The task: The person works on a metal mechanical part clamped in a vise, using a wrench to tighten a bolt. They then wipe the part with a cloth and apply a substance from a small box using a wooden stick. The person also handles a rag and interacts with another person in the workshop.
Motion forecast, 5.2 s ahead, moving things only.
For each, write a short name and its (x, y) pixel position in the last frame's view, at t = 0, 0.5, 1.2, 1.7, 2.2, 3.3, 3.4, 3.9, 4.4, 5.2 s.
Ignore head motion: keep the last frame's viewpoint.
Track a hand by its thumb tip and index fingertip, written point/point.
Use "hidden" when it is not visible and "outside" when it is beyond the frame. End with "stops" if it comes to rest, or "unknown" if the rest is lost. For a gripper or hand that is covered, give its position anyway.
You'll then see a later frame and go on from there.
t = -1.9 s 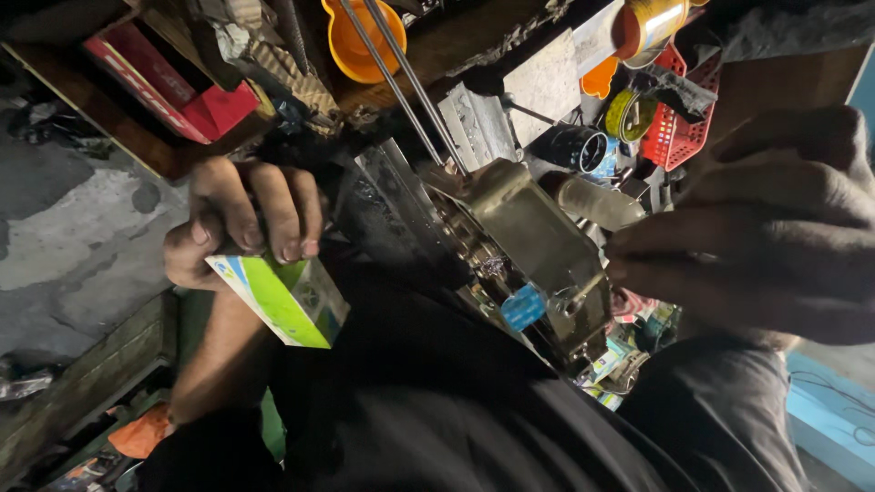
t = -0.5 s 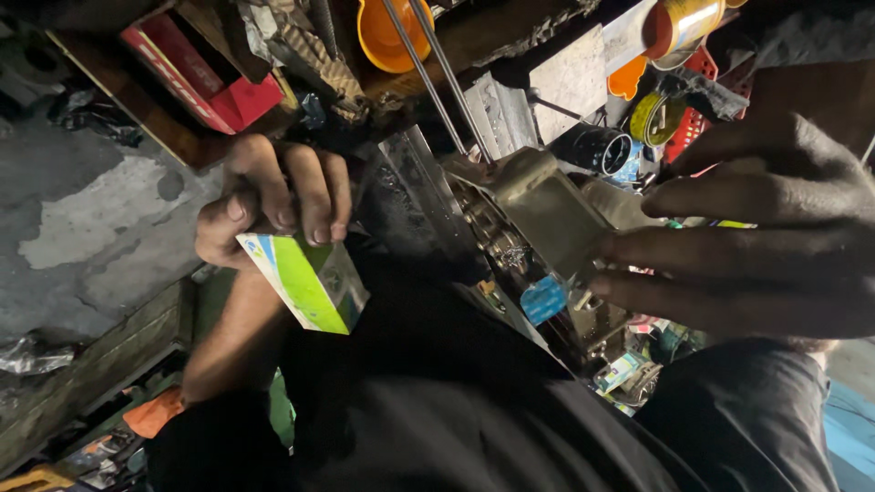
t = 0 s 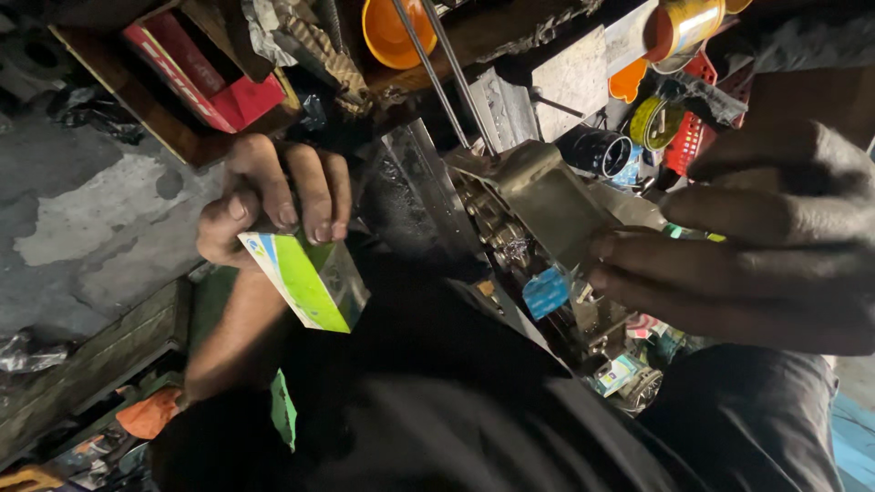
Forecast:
small green and white box: (308, 279) (309, 277) (319, 273) (318, 272) (318, 273) (326, 280) (337, 279) (353, 292) (345, 297) (344, 319)
thin wooden stick: (584, 290) (599, 279) (620, 265) (612, 265) (599, 276) hidden hidden (589, 322) (567, 288) (547, 267)
left hand: (237, 204)/(281, 220) (238, 204)/(283, 217) (259, 197)/(298, 212) (261, 194)/(298, 211) (260, 193)/(300, 212) (269, 202)/(308, 218) (280, 195)/(318, 211) (288, 204)/(326, 221) (276, 212)/(317, 227) (284, 237)/(321, 251)
right hand: (649, 274)/(597, 290) (687, 284)/(647, 278) (649, 253)/(666, 257) (670, 292)/(650, 264) (677, 302)/(640, 272) (681, 274)/(680, 270) (662, 326)/(667, 321) (596, 341)/(621, 347) (570, 305)/(601, 308) (558, 307)/(578, 294)

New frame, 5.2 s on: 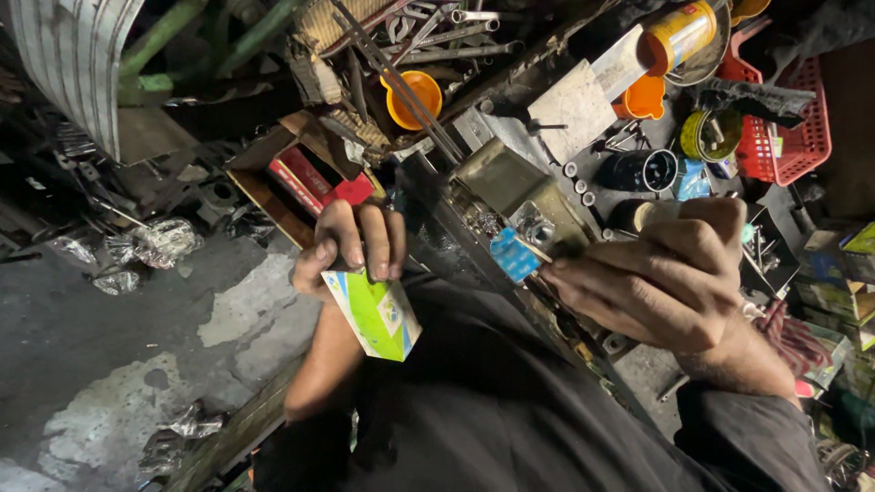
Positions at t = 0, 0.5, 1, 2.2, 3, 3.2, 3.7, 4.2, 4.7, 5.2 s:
small green and white box: (372, 313) (371, 317) (371, 313) (389, 312) (584, 430) (609, 379) (677, 382) (668, 364) (671, 357) (674, 356)
thin wooden stick: (535, 251) (534, 249) (534, 247) (449, 387) (638, 438) (669, 446) (713, 386) (696, 352) (702, 346) (681, 354)
left hand: (322, 248)/(352, 260) (321, 251)/(351, 263) (322, 248)/(352, 261) (334, 246)/(346, 243) (553, 393)/(551, 380) (556, 375)/(572, 341) (672, 394)/(672, 373) (661, 374)/(658, 360) (665, 370)/(661, 352) (666, 365)/(667, 354)
right hand: (557, 290)/(565, 270) (553, 291)/(570, 263) (552, 285)/(571, 258) (473, 397)/(491, 392) (619, 457)/(640, 465) (675, 448)/(684, 445) (712, 398)/(719, 397) (696, 364)/(713, 366) (699, 359)/(720, 360) (684, 369)/(705, 371)

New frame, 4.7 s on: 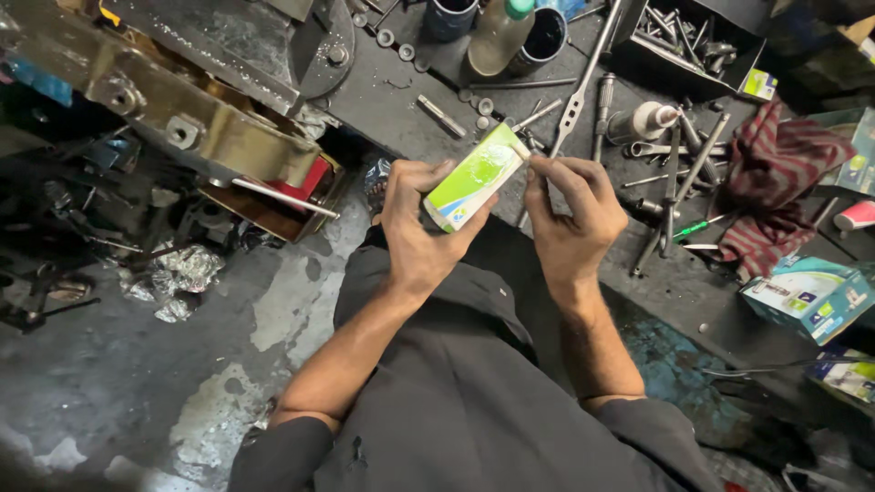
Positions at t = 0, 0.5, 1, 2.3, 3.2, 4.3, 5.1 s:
small green and white box: (476, 176) (460, 169) (446, 171) (102, 148) (121, 146) (116, 138) (108, 131)
thin wooden stick: (520, 150) (484, 167) (475, 193) (74, 69) (101, 71) (33, 69) (39, 59)
left hand: (489, 198)/(446, 171) (473, 189)/(430, 164) (457, 195)/(416, 172) (131, 165)/(55, 152) (141, 166)/(78, 137) (143, 159)/(71, 129) (135, 154)/(64, 122)
right hand: (533, 171)/(542, 158) (506, 188)/(513, 175) (501, 198)/(504, 191) (106, 81)/(95, 64) (137, 95)/(124, 72) (66, 72)/(39, 40) (71, 86)/(41, 61)

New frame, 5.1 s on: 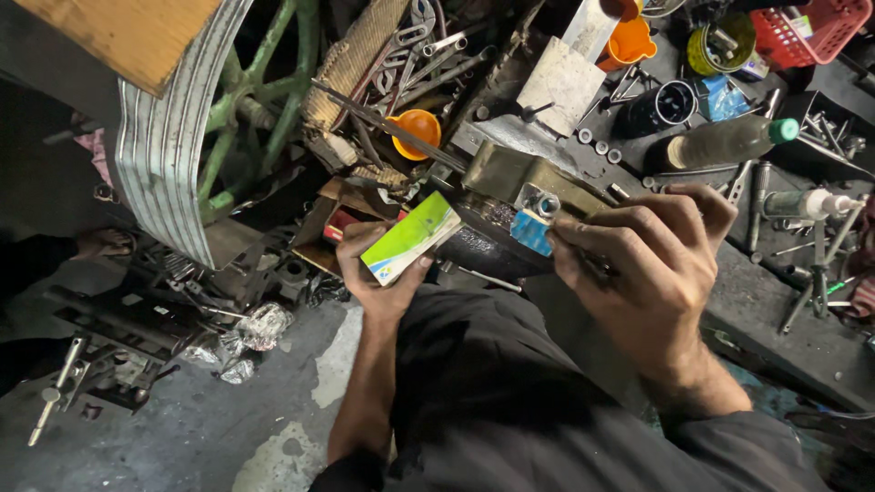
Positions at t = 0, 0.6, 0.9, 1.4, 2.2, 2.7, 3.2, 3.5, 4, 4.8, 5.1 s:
small green and white box: (410, 238) (402, 237) (398, 239) (395, 244) (402, 242) (402, 243) (408, 242) (406, 246) (387, 240) (429, 308) (521, 338)
thin wooden stick: (537, 219) (539, 223) (540, 223) (537, 219) (538, 224) (543, 228) (549, 229) (555, 230) (588, 190) (709, 173) (715, 230)
left hand: (427, 255)/(378, 232) (418, 254)/(369, 233) (413, 256)/(364, 233) (410, 259)/(360, 239) (417, 260)/(369, 238) (419, 263)/(368, 239) (423, 263)/(374, 237) (421, 264)/(371, 241) (401, 258)/(352, 238) (407, 339)/(401, 295) (489, 365)/(504, 330)
right hand: (553, 237)/(567, 227) (548, 243)/(572, 251) (548, 245)/(572, 251) (544, 243)/(573, 255) (543, 246)/(569, 255) (548, 251)/(572, 258) (554, 251)/(578, 259) (561, 250)/(588, 263) (623, 171)/(619, 158) (674, 179)/(709, 172) (701, 240)/(731, 238)

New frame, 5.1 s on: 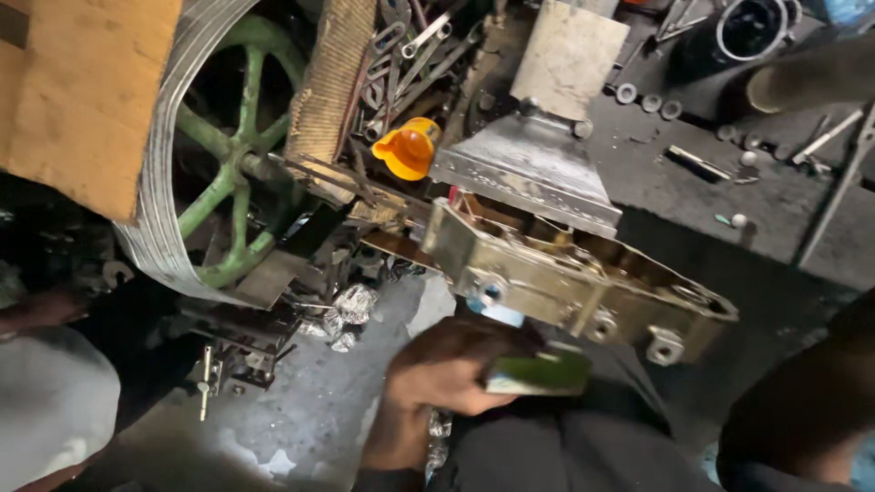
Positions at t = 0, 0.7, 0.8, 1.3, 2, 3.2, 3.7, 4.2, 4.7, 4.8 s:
small green and white box: (537, 373) (803, 294) (818, 299) (782, 327) (773, 174) (794, 194) (794, 194) hidden hidden hidden
thin wooden stick: (774, 254) (829, 316) (830, 300) (768, 326) hidden hidden hidden hidden hidden hidden
metal engine casing with long studs: (574, 284) (574, 284) (574, 284) (574, 284) (574, 284) (582, 298) (553, 328) (531, 302) (828, 354) (806, 376)
steel vise handle: (528, 272) (528, 272) (528, 272) (528, 272) (528, 272) (496, 239) (486, 245) (474, 251) hidden hidden
left hand: (512, 394)/(525, 357) (772, 310)/(750, 269) (783, 311)/(764, 270) (735, 337)/(750, 277) (654, 329)/(646, 299) (567, 255)/(562, 253) (587, 326)/(584, 299) (435, 205)/(446, 207) (481, 268)/(477, 252) (475, 309)/(463, 297)
right hand: (749, 272)/(793, 276) (836, 330)/(871, 333) (827, 328)/(859, 327) (805, 354)/(822, 304) (759, 211)/(804, 185) (617, 270)/(618, 206) (649, 253)/(660, 217) (679, 255)/(696, 209) outside (863, 229)/outside

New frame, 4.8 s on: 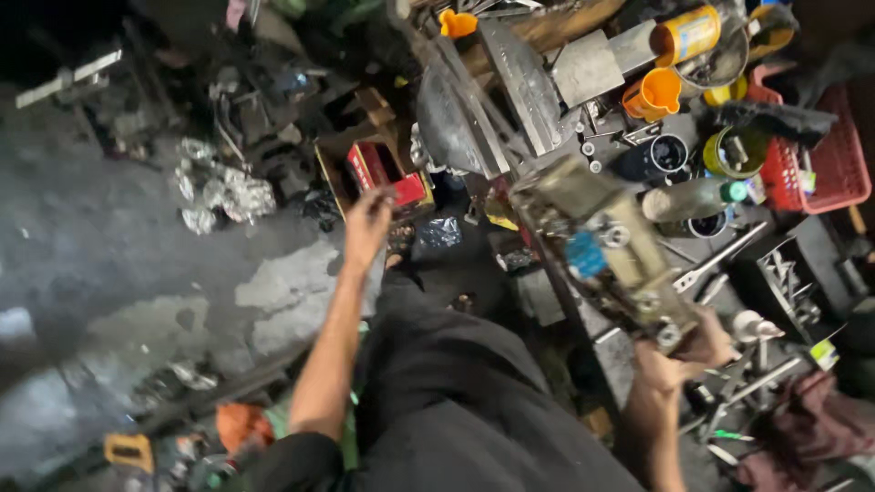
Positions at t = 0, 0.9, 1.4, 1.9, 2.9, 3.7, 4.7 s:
metal engine casing with long studs: (602, 253) (261, 259) (31, 90) outside outside hidden hidden
left hand: (396, 195)/(396, 179) (115, 300)/(120, 294) (165, 348)/(184, 347) (50, 330)/(77, 339) outside outside outside
right hand: (651, 326)/(699, 313) (327, 254)/(309, 224) (61, 105)/(56, 86) outside outside outside outside

